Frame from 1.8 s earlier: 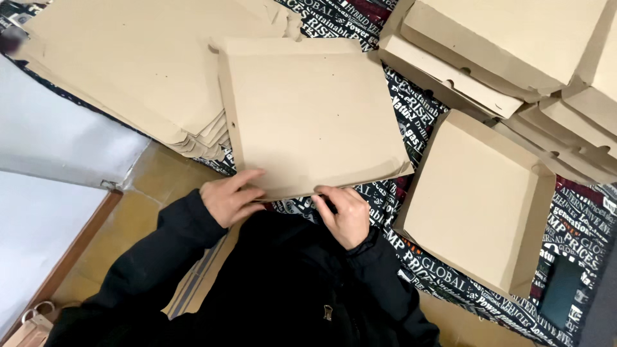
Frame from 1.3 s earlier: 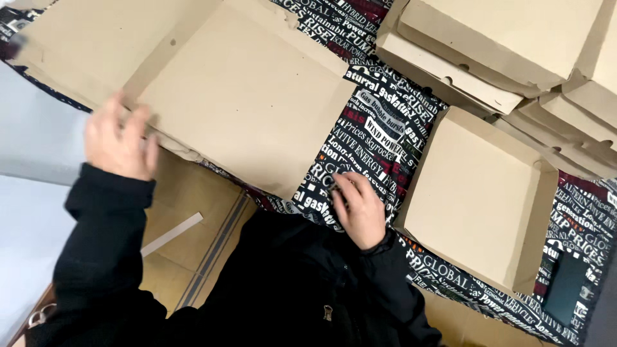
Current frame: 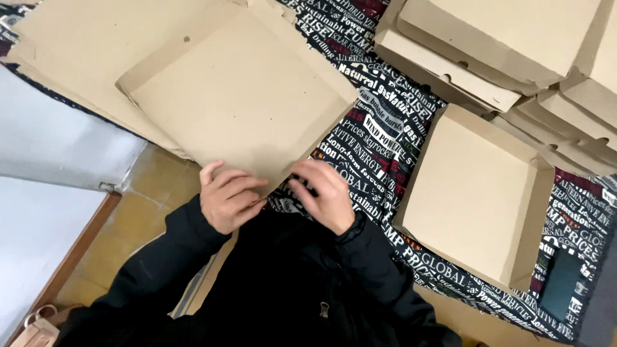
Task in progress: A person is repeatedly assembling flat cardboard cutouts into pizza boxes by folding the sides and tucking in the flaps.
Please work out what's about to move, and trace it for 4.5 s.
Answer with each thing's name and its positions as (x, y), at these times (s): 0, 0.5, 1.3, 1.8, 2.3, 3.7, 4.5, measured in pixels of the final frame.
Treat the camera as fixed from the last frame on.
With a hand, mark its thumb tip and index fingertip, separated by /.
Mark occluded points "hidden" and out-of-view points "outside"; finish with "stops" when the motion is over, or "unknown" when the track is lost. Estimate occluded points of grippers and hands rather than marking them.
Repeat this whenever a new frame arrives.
cardboard pizza box lid: (239, 96) (328, 126) (327, 177) (341, 181) (376, 170) hidden (480, 181)
cardboard pizza box base: (476, 197) (476, 197) (476, 197) (476, 197) (476, 197) (445, 184) (384, 149)
left hand: (269, 200)/(256, 200) (277, 228)/(268, 227) (211, 191)/(220, 191) (218, 194)/(228, 192) (253, 166)/(263, 169) (371, 214)/(360, 206) (364, 212)/(366, 198)
right hand: (293, 180)/(292, 168) (450, 172)/(432, 156) (467, 181)/(454, 159) (478, 175)/(463, 159) (521, 198)/(501, 173) unknown

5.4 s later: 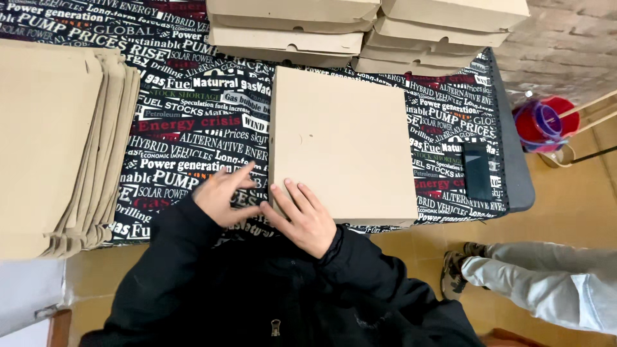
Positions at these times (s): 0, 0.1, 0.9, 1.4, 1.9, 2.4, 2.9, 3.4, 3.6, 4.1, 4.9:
cardboard pizza box lid: (342, 143) (342, 142) (331, 144) (328, 152) (330, 156) (344, 149) (432, 5) outside outside outside outside
cardboard pizza box base: (46, 145) (46, 145) (46, 145) (46, 145) (46, 145) (46, 145) (46, 145) (46, 145) (46, 145) (46, 145) outside
left hand: (260, 208)/(256, 160) (256, 177)/(252, 141) (291, 54)/(271, 68) (281, 70)/(277, 70) (290, 226)/(289, 184) (273, 215)/(296, 201) (356, 57)/(384, 18) outside outside (361, 117)/(347, 86) (17, 216)/(20, 214)
right hand: (265, 219)/(260, 208) (268, 225)/(263, 206) (409, 196)/(410, 187) (404, 201)/(414, 188) (396, 219)/(409, 199) (426, 231)/(433, 209) (472, 144)/(523, 135) (392, 170)/(417, 148) (390, 169)/(409, 149) (380, 172)/(392, 157) (382, 176)/(391, 154)

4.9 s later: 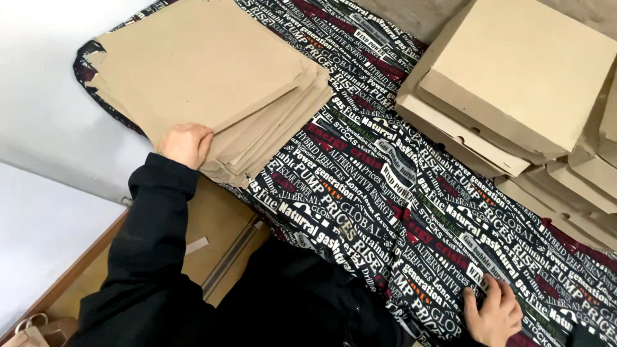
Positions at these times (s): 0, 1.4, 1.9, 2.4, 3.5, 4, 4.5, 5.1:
cardboard pizza box base: (193, 69) (425, 228) (433, 222) (418, 211) (419, 220) (414, 208) (421, 192) (420, 188)
left hand: (210, 134)/(210, 134) (331, 263)/(339, 237) (344, 253)/(346, 250) (329, 217)/(332, 213) (319, 224)/(317, 223) (332, 221)/(328, 218) (343, 207)/(335, 203) (341, 206)/(335, 202)
right hand: (467, 290)/(488, 276) (445, 321)/(447, 319) (437, 316)/(437, 314) (479, 334)/(489, 320) (504, 238)/(512, 229) (485, 202)/(488, 193) (504, 195)/(502, 176) (504, 185)/(503, 177)

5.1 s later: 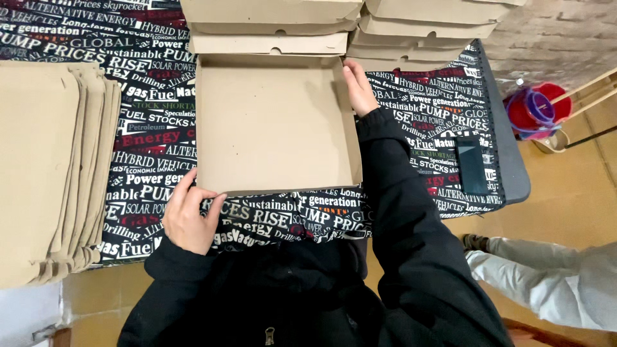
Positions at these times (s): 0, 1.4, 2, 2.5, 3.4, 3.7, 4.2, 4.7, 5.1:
cardboard pizza box base: (276, 125) (267, 135) stops
cardboard pizza box lid: (35, 166) (35, 166) outside outside outside outside outside outside outside
left hand: (221, 195)/(211, 198) (45, 241)/(2, 232) (19, 268)/(26, 264) (7, 305)/(20, 297) (58, 287)/(42, 299) (54, 288)/(42, 305) (75, 288)/(54, 298) (43, 281)/(13, 292) outside
right hand: (346, 67)/(344, 59) (365, 183)/(361, 162) (233, 256)/(223, 246) (87, 262)/(52, 233) (56, 276)/(48, 275) (67, 273)/(57, 273) (71, 282)/(73, 278) (59, 271)/(35, 262) (189, 179)/(201, 140)

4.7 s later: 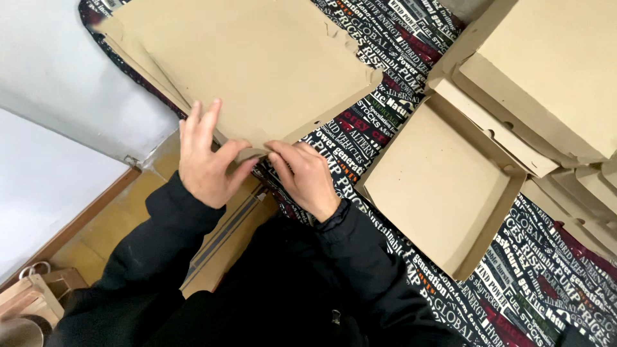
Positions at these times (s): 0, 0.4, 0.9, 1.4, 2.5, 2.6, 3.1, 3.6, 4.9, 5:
cardboard pizza box lid: (241, 66) (256, 58) (346, 83) (365, 88) (349, 83) (346, 93) (359, 185) (362, 195) outside outside
left hand: (254, 154)/(242, 146) (192, 142)/(190, 140) (243, 185)/(242, 188) (246, 182)/(242, 187) (235, 182)/(229, 186) (235, 187)/(227, 184) (216, 199)/(209, 183) (217, 200)/(208, 187) (369, 213)/(370, 202) (371, 212)/(362, 209)
right hand: (272, 158)/(268, 141) (398, 176)/(425, 158) (446, 203)/(464, 187) (461, 236)/(480, 205) (453, 215)/(454, 191) (447, 208)/(452, 189) (495, 211)/(486, 204) (507, 215)/(486, 192) outside outside

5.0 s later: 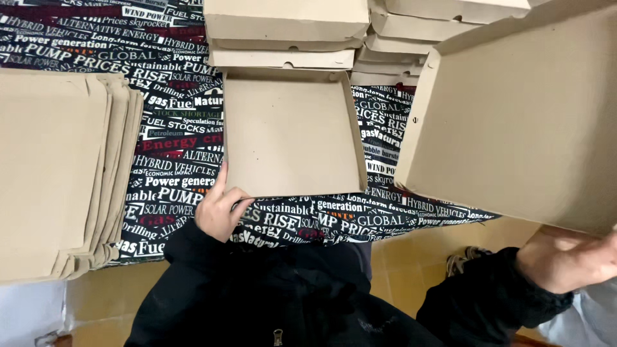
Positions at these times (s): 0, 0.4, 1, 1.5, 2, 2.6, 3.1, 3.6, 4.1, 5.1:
cardboard pizza box base: (292, 135) (309, 143) (312, 155) (317, 150) (327, 155) hidden hidden hidden hidden hidden
cardboard pizza box lid: (521, 120) (458, 121) (362, 106) (389, 98) (407, 100) (327, 149) (330, 152) (332, 150) (329, 151) (338, 159)
left hand: (253, 199)/(244, 203) (265, 210)/(258, 216) (287, 220)/(281, 220) (263, 127)/(248, 107) (274, 91)/(276, 88) (256, 96)/(263, 85) (246, 108)/(245, 100) (266, 219)/(269, 169) (281, 228)/(273, 193) (285, 228)/(284, 203)
right hand: outside (533, 185)/(546, 169) (376, 167)/(383, 148) (392, 168)/(403, 150) (409, 169)/(421, 152) (277, 214)/(272, 207) (273, 215)/(268, 202) (274, 218)/(270, 200) (267, 227)/(269, 201) (410, 202)/(405, 192)

